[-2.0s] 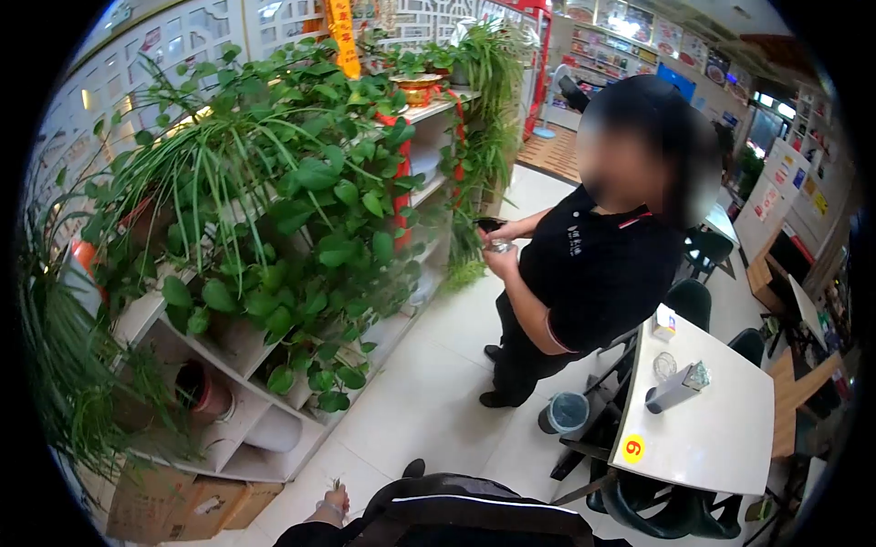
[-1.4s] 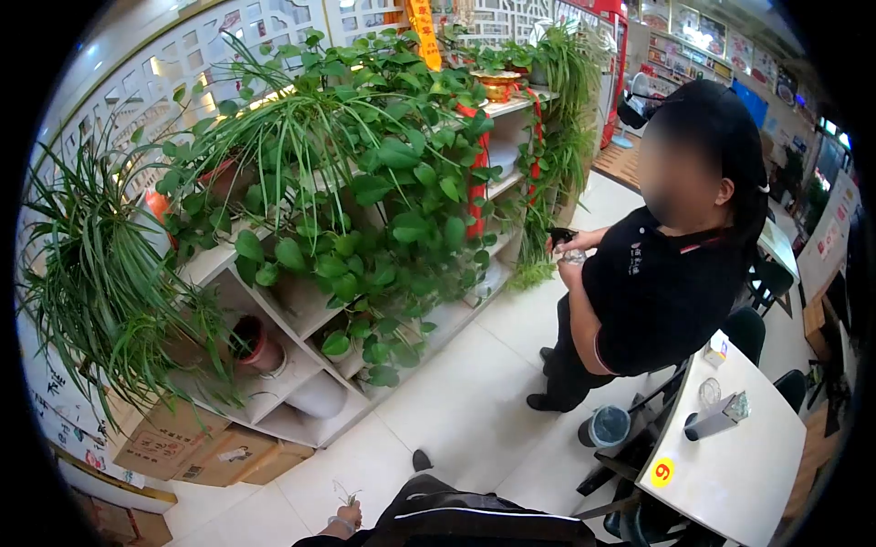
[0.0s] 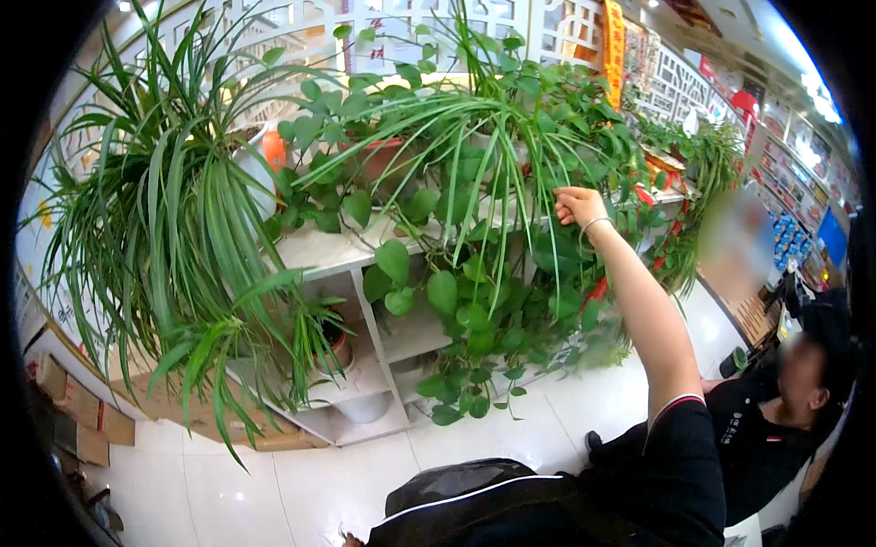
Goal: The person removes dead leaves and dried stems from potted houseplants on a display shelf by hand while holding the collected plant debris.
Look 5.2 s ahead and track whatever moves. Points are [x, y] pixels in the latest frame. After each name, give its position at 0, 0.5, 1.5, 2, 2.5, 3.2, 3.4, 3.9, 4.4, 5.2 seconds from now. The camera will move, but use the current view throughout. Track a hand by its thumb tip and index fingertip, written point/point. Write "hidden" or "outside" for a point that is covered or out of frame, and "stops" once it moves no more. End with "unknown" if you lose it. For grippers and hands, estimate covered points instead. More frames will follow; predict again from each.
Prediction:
bunch of dried stems and leaves: hidden [389, 435] [432, 423] [422, 428] [366, 469] [332, 474] [334, 465] [333, 458] [331, 462] [338, 457]
left hand: [350, 520]/[354, 532] [405, 427]/[408, 430] [444, 418]/[452, 422] [420, 420]/[430, 436] [370, 453]/[373, 470] [337, 459]/[340, 478] [339, 451]/[341, 469] [328, 445]/[337, 464] [330, 450]/[340, 447] [340, 448]/[350, 443]
right hand: [561, 195]/[554, 192] [521, 344]/[508, 323] [461, 419]/[453, 415] [463, 431]/[452, 425] [357, 304]/[340, 295] [311, 276]/[307, 280] [324, 271]/[317, 268] [314, 273]/[311, 269] [287, 291]/[291, 290] [307, 275]/[301, 271]

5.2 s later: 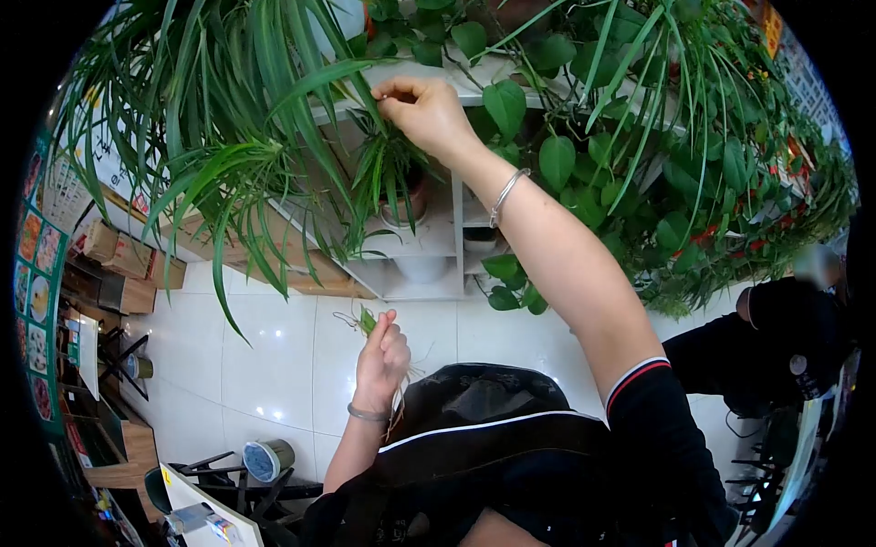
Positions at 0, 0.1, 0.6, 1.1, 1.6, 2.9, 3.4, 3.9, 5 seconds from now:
bunch of dried stems and leaves: [374, 330] [376, 328] [388, 320] [453, 322] [490, 333] [544, 324] [550, 346] [576, 361] [597, 545]
left hand: [379, 318]/[391, 316] [382, 318]/[394, 315] [398, 314]/[412, 312] [469, 321]/[474, 326] [491, 328]/[498, 338] [547, 307]/[558, 315] [562, 330]/[565, 338] [585, 358]/[588, 366] outside
right hand: [385, 102]/[379, 97] [386, 101]/[380, 97] [438, 161]/[441, 119] [483, 327]/[483, 305] [514, 347]/[521, 336] [581, 389]/[577, 382] [553, 421]/[549, 414] [545, 444]/[542, 436] outside

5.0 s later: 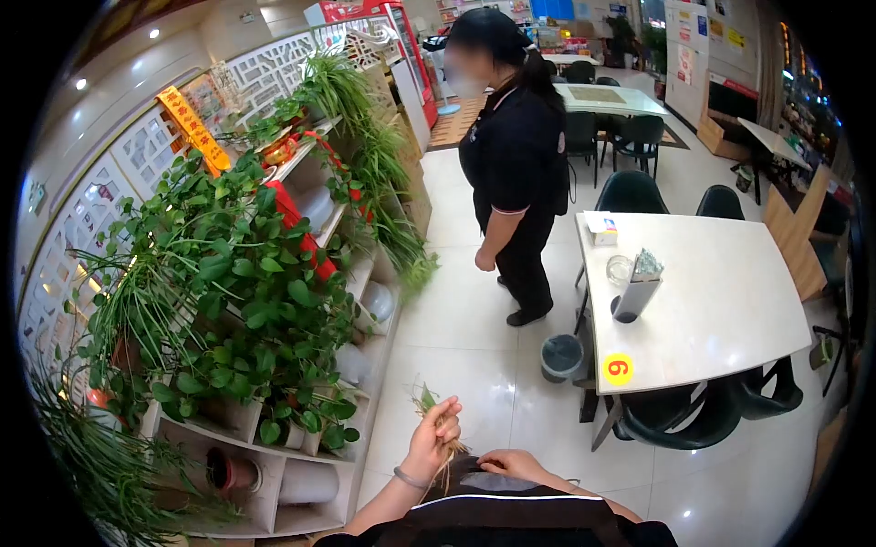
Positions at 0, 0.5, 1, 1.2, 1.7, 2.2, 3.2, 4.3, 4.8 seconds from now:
bunch of dried stems and leaves: [435, 414] [444, 375] [374, 327] [354, 314] [375, 296] [450, 241] [506, 201] [510, 201] [496, 198]
left hand: [445, 405]/[454, 405] [446, 364]/[450, 372] [383, 323]/[387, 332] [363, 310]/[367, 318] [376, 289]/[379, 293] [453, 234]/[451, 241] [511, 200]/[505, 205] [512, 203]/[509, 207] [498, 200]/[494, 204]
right hand: [484, 467]/[481, 462] [474, 384]/[474, 367] [386, 343]/[385, 319] [366, 332]/[365, 308] [387, 308]/[385, 290] [470, 267]/[474, 253] [509, 270]/[512, 271] [503, 274]/[509, 276] [497, 266]/[501, 268]

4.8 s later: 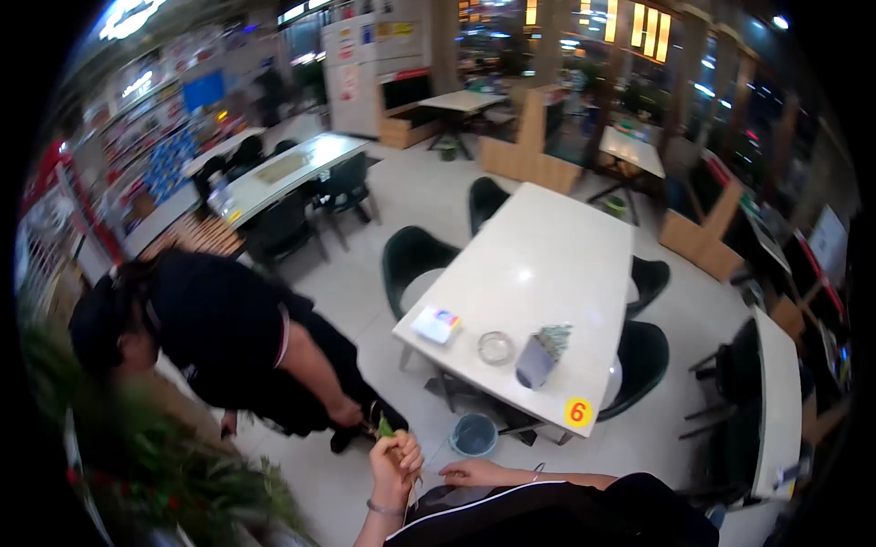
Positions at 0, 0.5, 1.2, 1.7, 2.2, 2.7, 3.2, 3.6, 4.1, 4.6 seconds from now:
bunch of dried stems and leaves: [390, 438] [396, 439] [434, 453] [453, 461] [452, 475] [456, 468] [462, 460] [459, 462] [470, 452] [462, 455]
left hand: [395, 438]/[398, 447] [406, 438]/[411, 448] [453, 447]/[447, 451] [465, 462]/[467, 458] [454, 464]/[462, 464] [450, 456]/[470, 470] [458, 448]/[475, 465] [457, 449]/[472, 467] [467, 438]/[480, 456] [461, 440]/[475, 457]
right hand: [447, 481]/[441, 474] [465, 474]/[459, 469] [494, 473]/[483, 470] [511, 474]/[500, 471] [517, 477]/[506, 475] [515, 471]/[502, 467] [523, 462]/[511, 456] [564, 423]/[564, 409] [568, 435]/[581, 408] unknown

